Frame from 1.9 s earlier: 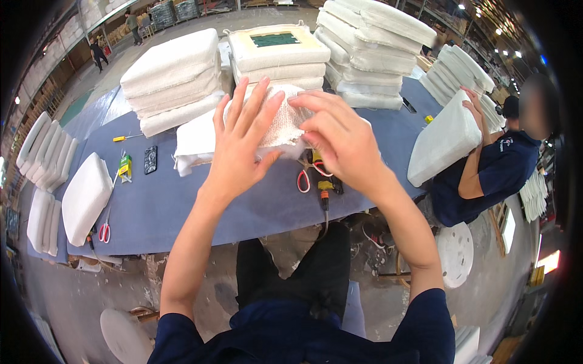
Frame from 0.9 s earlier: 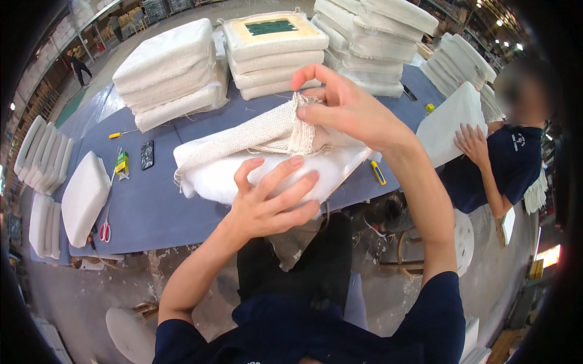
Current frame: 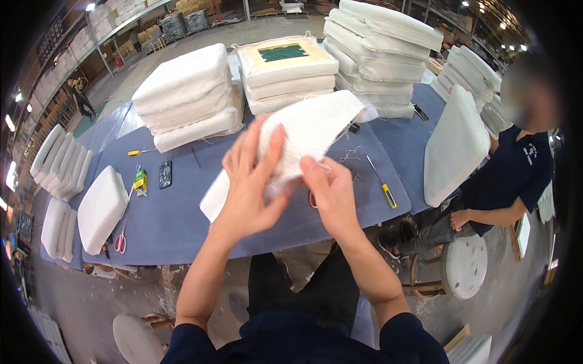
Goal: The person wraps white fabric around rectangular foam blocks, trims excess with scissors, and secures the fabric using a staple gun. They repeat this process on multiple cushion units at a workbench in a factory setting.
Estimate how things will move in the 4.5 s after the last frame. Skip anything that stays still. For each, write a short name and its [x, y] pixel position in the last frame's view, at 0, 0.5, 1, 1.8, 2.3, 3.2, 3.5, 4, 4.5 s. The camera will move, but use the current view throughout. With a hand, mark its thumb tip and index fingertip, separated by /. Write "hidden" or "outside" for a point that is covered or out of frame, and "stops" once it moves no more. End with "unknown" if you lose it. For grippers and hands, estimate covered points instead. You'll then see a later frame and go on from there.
white fabric-covered seat cushion with wooden base: [287, 150] [287, 174] [240, 191] [254, 171] [265, 154] [276, 140] [291, 137] [251, 172] [273, 166]
yellow and black pneumatic staple gun: [333, 180] [333, 180] [333, 180] [333, 180] [338, 181] [309, 191] [302, 209] stops
red and white handled scissors: [312, 198] [312, 198] [312, 198] [312, 198] [312, 198] [298, 202] [279, 215] stops
small flat beige block: hidden hidden hidden hidden hidden [332, 171] [335, 172] [362, 174] [307, 159]
left hand: [282, 184]/[275, 126] [280, 177]/[288, 162] [210, 222]/[220, 213] [237, 217]/[189, 194] [227, 191]/[181, 172] [242, 141]/[206, 109] [303, 151]/[264, 96] [337, 166]/[301, 106] [303, 180]/[279, 126]
right hand: [302, 168]/[294, 170] [313, 180]/[298, 192] [241, 235]/[237, 228] [260, 215]/[258, 205] [326, 191]/[338, 179] [309, 196]/[314, 183] [333, 178]/[337, 171] [370, 174]/[367, 173] [306, 154]/[324, 161]

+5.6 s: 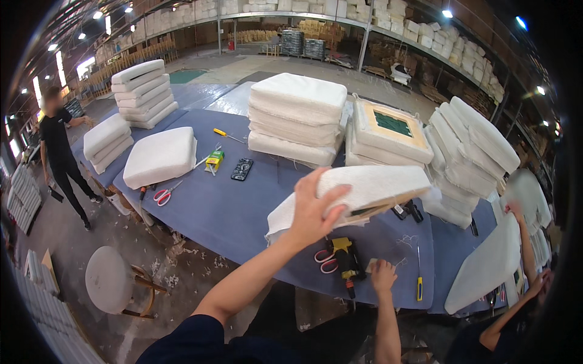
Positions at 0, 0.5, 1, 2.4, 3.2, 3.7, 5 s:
white fabric-covered seat cushion with wooden base: [351, 198] [346, 198] [343, 197] [371, 234] [312, 243] [312, 243] [318, 231]
yellow and black pneumatic staple gun: [348, 259] [344, 257] [364, 238] [375, 269] [386, 269] stops
left hand: [344, 208]/[348, 188] [306, 201]/[305, 182] [308, 194]/[304, 173] [308, 266]/[319, 251] [323, 291]/[339, 280] [322, 308]/[346, 299] [310, 265]/[326, 245]
right hand: [375, 264]/[384, 260] [319, 267]/[332, 251] [355, 245]/[360, 237] [364, 274]/[377, 269] [335, 298]/[327, 298] [334, 300]/[325, 295] [353, 263]/[343, 253]

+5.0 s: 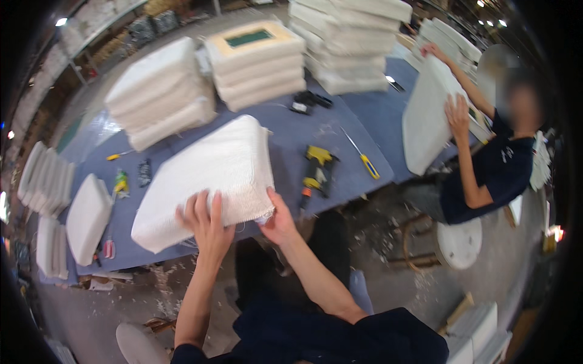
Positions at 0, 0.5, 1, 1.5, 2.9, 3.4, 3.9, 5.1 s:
white fabric-covered seat cushion with wooden base: [210, 182] [210, 137] [232, 132] [229, 140] [282, 135] [281, 135] [283, 138] [287, 149]
left hand: [227, 216]/[218, 190] [211, 133]/[202, 81] [247, 117]/[262, 107] [260, 149]/[262, 138] [328, 155]/[340, 153] [333, 176]/[339, 176] [331, 180]/[336, 182] [324, 169]/[348, 165]
right hand: [267, 186]/[253, 184] [266, 106]/[256, 91] [277, 102]/[273, 97] [269, 86]/[264, 99] [339, 101]/[329, 103] [330, 88]/[316, 97] [338, 108]/[331, 93] [359, 134]/[371, 126]

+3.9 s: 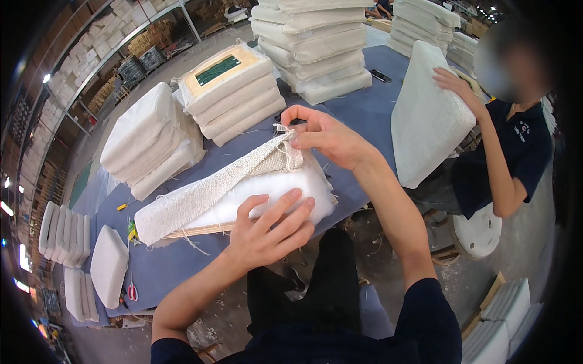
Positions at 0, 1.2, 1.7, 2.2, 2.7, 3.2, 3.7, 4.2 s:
white fabric-covered seat cushion with wooden base: [237, 193] [239, 207] [257, 198] [276, 222] [277, 218] [274, 213] [265, 203] [208, 187]
left hand: [299, 222]/[301, 226] [291, 211]/[308, 209] [272, 208]/[320, 175] [306, 214]/[329, 192] [314, 195]/[311, 204] [311, 180]/[303, 178] [306, 219]/[304, 157] [146, 162]/[134, 126]
right hand: [289, 145]/[282, 128] [316, 172]/[330, 157] [328, 203]/[326, 210] [324, 239]/[302, 228] [313, 244]/[294, 249] [313, 229]/[294, 223] [310, 225]/[290, 225] [314, 208]/[310, 212]

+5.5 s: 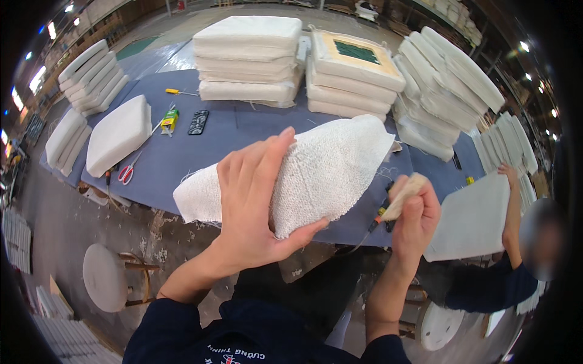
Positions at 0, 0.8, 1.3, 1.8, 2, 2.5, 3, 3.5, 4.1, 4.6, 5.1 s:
white fabric-covered seat cushion with wooden base: [287, 177] [303, 190] [290, 131] [294, 129] [300, 130] [301, 133] [286, 132] [204, 151] [266, 159] [254, 181] [285, 183]
yellow and black pneumatic staple gun: [384, 211] [384, 211] [384, 211] [403, 205] [418, 199] [361, 209] [347, 202] [361, 204] stops
red and white handled scissors: [310, 203] [310, 203] [310, 203] [310, 203] [310, 203] [310, 203] [310, 203] [310, 203] [310, 203] [319, 189] [374, 207]
small flat beige block: [404, 197] [369, 214] [368, 196] [363, 207] stops
left hand: [313, 218]/[284, 129] [331, 230]/[320, 156] [285, 114]/[294, 85] [299, 105]/[304, 74] [311, 110]/[320, 80] [293, 132]/[305, 97] [232, 107]/[241, 73] [252, 171]/[260, 111] [301, 176]/[329, 123] [206, 202]/[196, 123] [248, 192]/[253, 144]
right hand: [406, 194]/[396, 193] [344, 192]/[367, 209] [372, 194]/[371, 196] [395, 197]/[402, 197] [403, 201]/[413, 196] [286, 207]/[292, 181] [293, 205]/[308, 182] [346, 205]/[352, 198] [321, 207]/[327, 194] [318, 198]/[325, 195] [370, 200]/[361, 200]

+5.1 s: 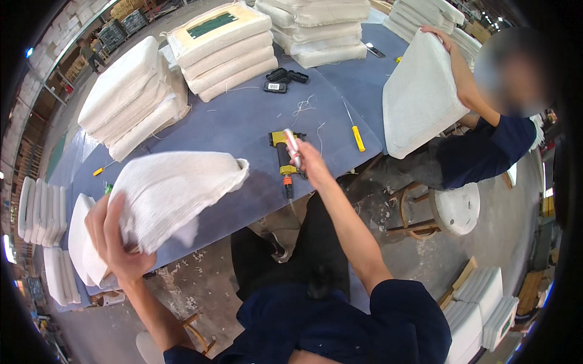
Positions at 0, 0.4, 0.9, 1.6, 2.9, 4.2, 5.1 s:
white fabric-covered seat cushion with wooden base: [169, 200] [155, 193] [163, 186] [172, 193] [157, 182] [158, 165] [157, 171]
yellow and black pneumatic staple gun: [286, 157] [286, 157] [286, 157] [286, 157] [286, 157] [301, 140] [216, 152]
red and white handled scissors: [293, 150] [330, 131] stops
left hand: [150, 227]/[119, 194] [177, 192]/[178, 143] [192, 180]/[194, 161] [197, 206]/[199, 198] [173, 184]/[182, 162] [202, 120]/[214, 104] [187, 126]/[203, 101]
right hand: [297, 142]/[291, 147] [296, 150]/[297, 149] [238, 158]/[214, 165] [246, 186]/[229, 171] [229, 169]/[207, 166] [294, 146]/[309, 127] [198, 162]/[200, 164]

